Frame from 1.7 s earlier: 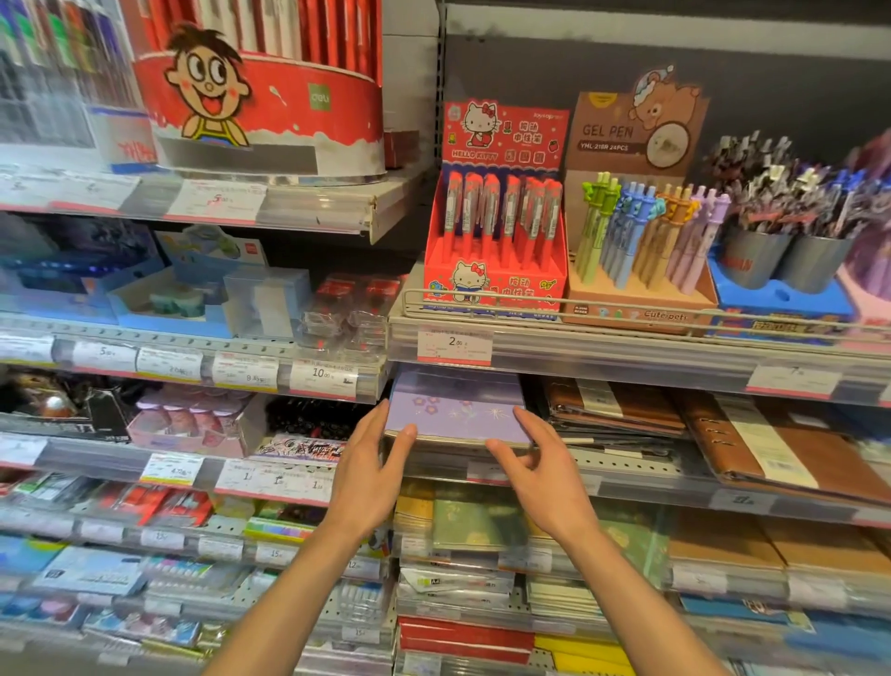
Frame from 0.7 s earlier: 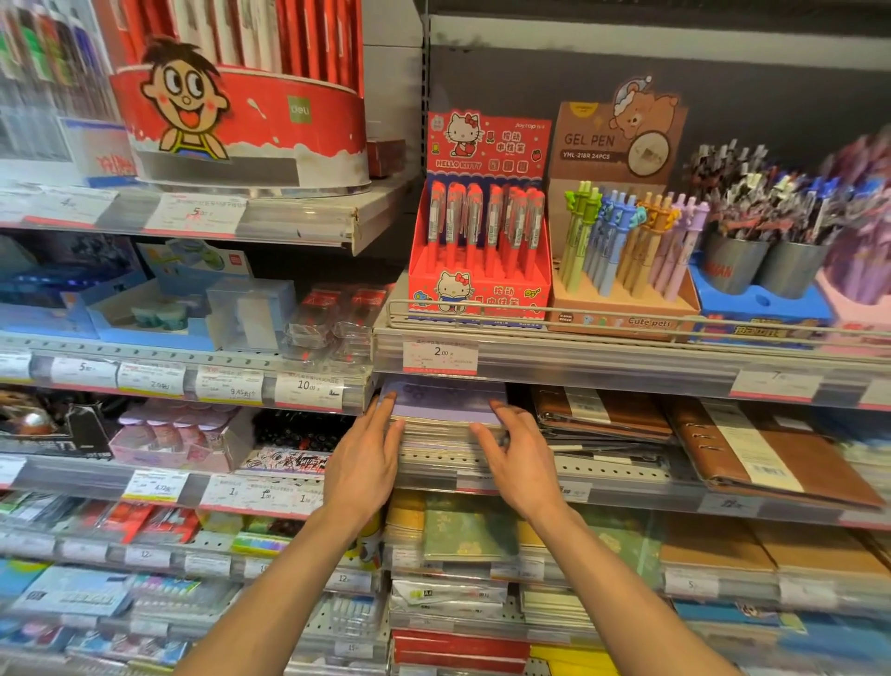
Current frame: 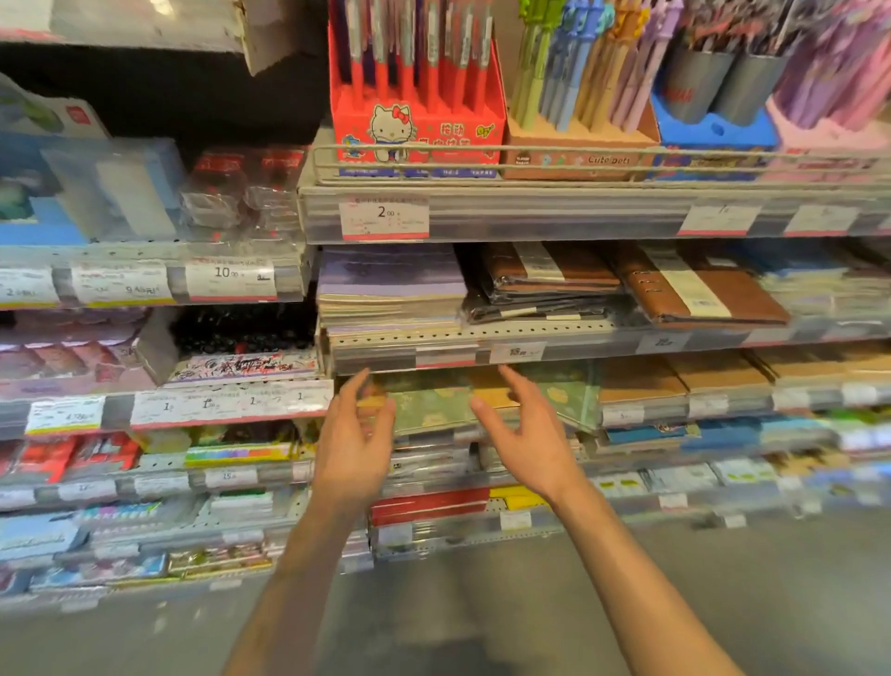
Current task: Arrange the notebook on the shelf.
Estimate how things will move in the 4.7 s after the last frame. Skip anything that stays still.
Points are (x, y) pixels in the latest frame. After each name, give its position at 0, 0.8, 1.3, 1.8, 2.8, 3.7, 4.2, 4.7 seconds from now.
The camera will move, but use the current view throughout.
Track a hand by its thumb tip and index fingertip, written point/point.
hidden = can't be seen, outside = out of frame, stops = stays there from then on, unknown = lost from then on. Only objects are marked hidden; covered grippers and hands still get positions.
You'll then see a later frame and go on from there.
brown leather binder notebook: (700, 286) (700, 286) (705, 288) (716, 294) (584, 290) (579, 276) (564, 269) (558, 266)
left hand: (389, 396)/(366, 366) (660, 340)/(655, 332) (669, 274)/(633, 270) (685, 285)/(648, 265) (590, 294)/(527, 263) (562, 300)/(524, 247) (544, 277)/(505, 246) (543, 272)/(503, 251)
right hand: (477, 399)/(502, 362) (795, 356)/(782, 368) (777, 266)/(760, 286) (781, 282)/(769, 278) (635, 280)/(629, 280) (623, 310)/(626, 263) (606, 286)/(611, 256) (604, 280)/(610, 253)

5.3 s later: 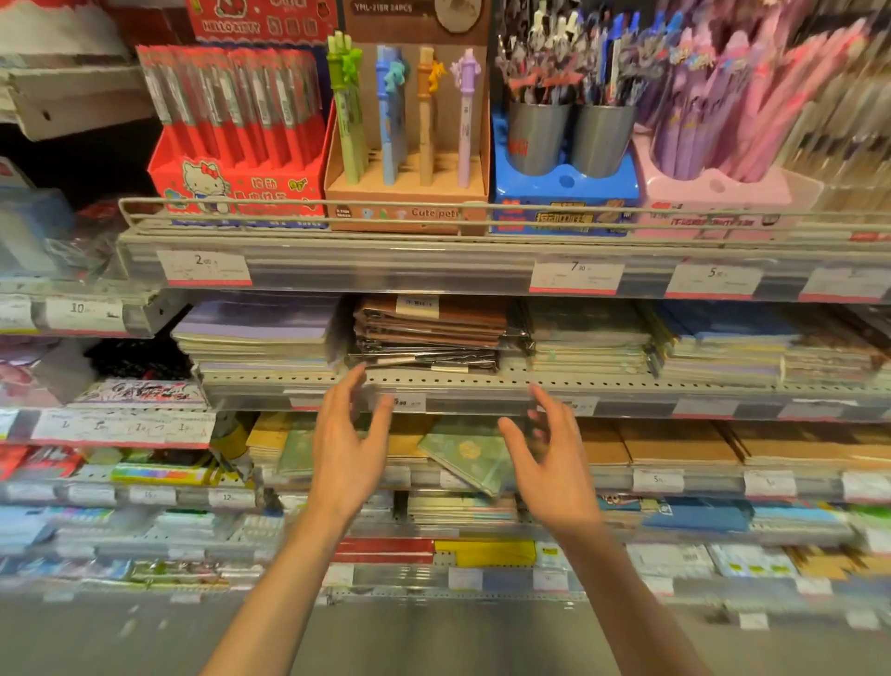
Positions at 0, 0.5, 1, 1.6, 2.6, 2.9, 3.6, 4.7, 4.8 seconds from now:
green floral notebook: (471, 453) (471, 453) (475, 459) (484, 475) (506, 504) (549, 445) (590, 365) (596, 334) (593, 333)
left hand: (389, 397)/(366, 361) (429, 519)/(420, 497) (432, 447)/(424, 436) (430, 448)/(417, 441) (476, 505)/(470, 500) (517, 432)/(512, 429) (584, 409)/(546, 353) (576, 349)/(555, 317) (572, 345)/(553, 316)
right hand: (505, 421)/(530, 382) (517, 526)/(525, 521) (497, 461)/(516, 460) (518, 484)/(516, 462) (567, 534)/(559, 508) (621, 474)/(612, 449) (655, 363)/(644, 358) (641, 355)/(655, 322) (639, 349)/(654, 322)

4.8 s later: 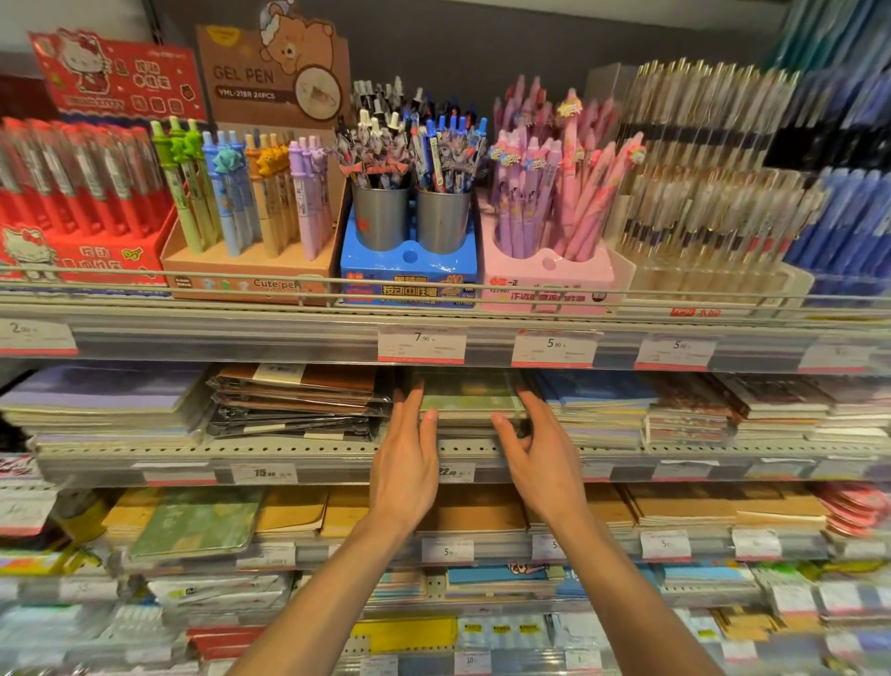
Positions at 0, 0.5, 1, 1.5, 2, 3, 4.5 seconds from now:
green floral notebook: (198, 523) (198, 523) (198, 523) (198, 523) (198, 523) (191, 547) (351, 556)
left hand: (432, 411)/(421, 380) (432, 403)/(418, 382) (423, 466)/(405, 426) (309, 596)/(306, 577) (123, 530)/(131, 521) (150, 519)/(146, 507) (299, 545)/(287, 535)
right hand: (498, 415)/(520, 385) (490, 407)/(510, 389) (505, 476)/(529, 441) (442, 578)/(442, 584) (274, 546)/(294, 557) (243, 516)/(262, 518) (402, 561)/(415, 562)

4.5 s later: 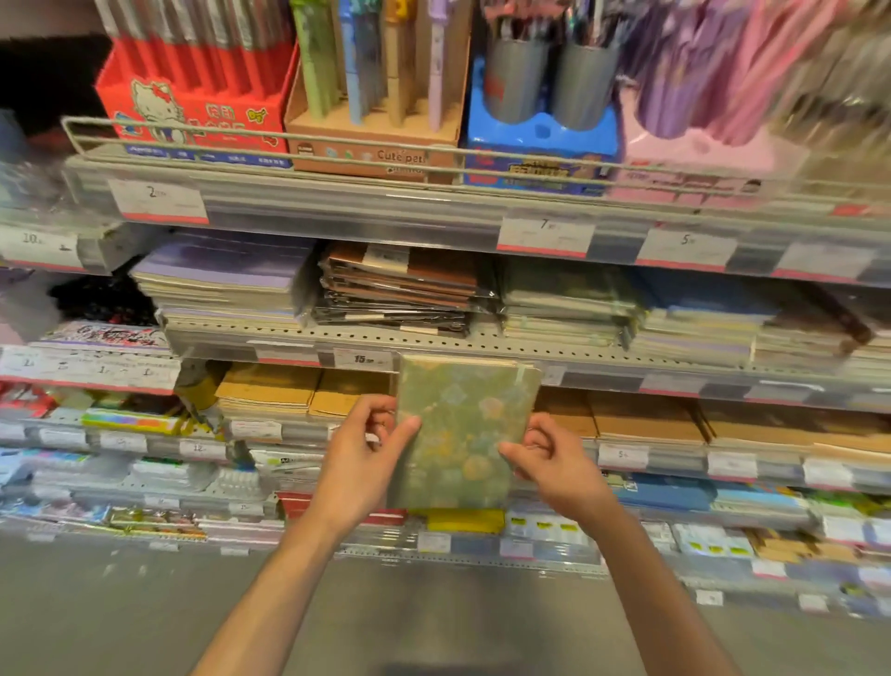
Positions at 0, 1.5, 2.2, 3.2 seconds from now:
green floral notebook: (461, 433) (589, 298) (591, 285) (582, 284)
left hand: (417, 418)/(403, 409) (552, 305)/(525, 271) (546, 294)/(533, 267) (544, 295)/(529, 269)
right hand: (502, 444)/(515, 446) (633, 319)/(651, 293) (610, 297)/(631, 271) (605, 305)/(621, 282)

